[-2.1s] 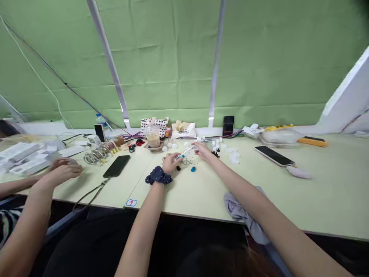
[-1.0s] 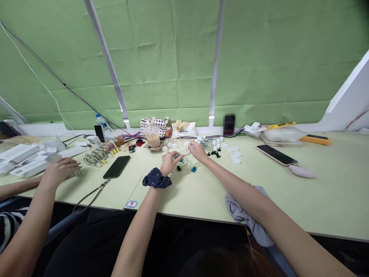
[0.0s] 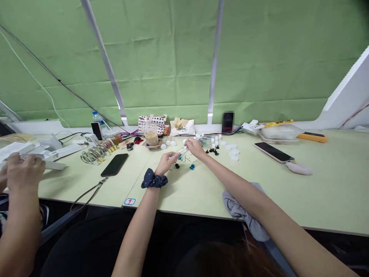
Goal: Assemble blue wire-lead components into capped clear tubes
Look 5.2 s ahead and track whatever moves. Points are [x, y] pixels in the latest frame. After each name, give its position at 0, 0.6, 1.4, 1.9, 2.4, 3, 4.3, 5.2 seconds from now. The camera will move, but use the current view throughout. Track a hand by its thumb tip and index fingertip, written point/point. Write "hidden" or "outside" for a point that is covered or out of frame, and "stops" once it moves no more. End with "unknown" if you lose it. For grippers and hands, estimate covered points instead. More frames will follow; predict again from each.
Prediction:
clear tube with blue component: [182, 152] [182, 153] [182, 151] [206, 141] hidden hidden hidden hidden
left hand: [179, 153]/[179, 159] [185, 154]/[182, 153] [183, 153]/[179, 147] [167, 163]/[164, 155] [163, 163]/[162, 158] [163, 161]/[163, 159] [154, 149]/[149, 147] [155, 153]/[148, 147]
right hand: [186, 142]/[186, 147] [192, 135]/[189, 143] [186, 140]/[190, 142] [212, 136]/[216, 136] [227, 139]/[227, 137] [189, 148]/[187, 142] [208, 145]/[208, 146] [178, 159]/[176, 157]

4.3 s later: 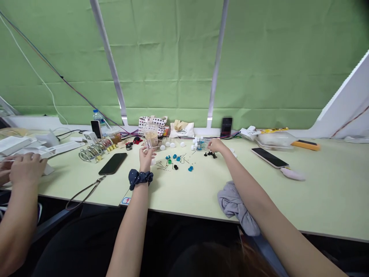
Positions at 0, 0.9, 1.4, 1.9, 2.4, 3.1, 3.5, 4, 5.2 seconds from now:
left hand: [153, 150]/[148, 147] [154, 154]/[148, 148] [158, 156]/[148, 146] [152, 152]/[148, 150] [173, 158]/[171, 156] [173, 158]/[174, 156] [177, 160]/[177, 156] [177, 159]/[177, 156] [172, 153]/[172, 153]
right hand: [207, 149]/[207, 149] [177, 161]/[174, 158] [169, 162]/[169, 163] [163, 164]/[163, 162] [181, 148]/[178, 144] [180, 147]/[179, 150] [181, 144]/[180, 148] [180, 145]/[179, 149] [183, 163]/[183, 164]

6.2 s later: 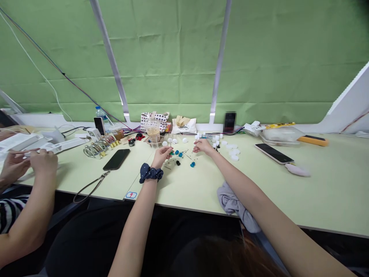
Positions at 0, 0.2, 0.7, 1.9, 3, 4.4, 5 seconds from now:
thin wire lead: hidden hidden hidden hidden [191, 153] [173, 147] [174, 148]
left hand: [173, 149]/[173, 149] [173, 149]/[173, 149] [174, 149]/[174, 149] [174, 149]/[174, 150] [174, 149]/[174, 150] [178, 154]/[177, 152] [178, 154]/[179, 150]
right hand: [194, 147]/[195, 145] [196, 150]/[197, 148] [200, 156]/[198, 156] [196, 154]/[192, 153] [196, 154]/[191, 154] [180, 151]/[174, 151] [182, 150]/[176, 150]

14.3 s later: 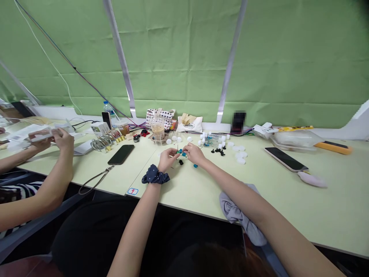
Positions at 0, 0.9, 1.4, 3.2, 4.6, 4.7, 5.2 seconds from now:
right hand: [185, 151]/[183, 152] [200, 155]/[195, 154] [198, 155]/[197, 155] unknown

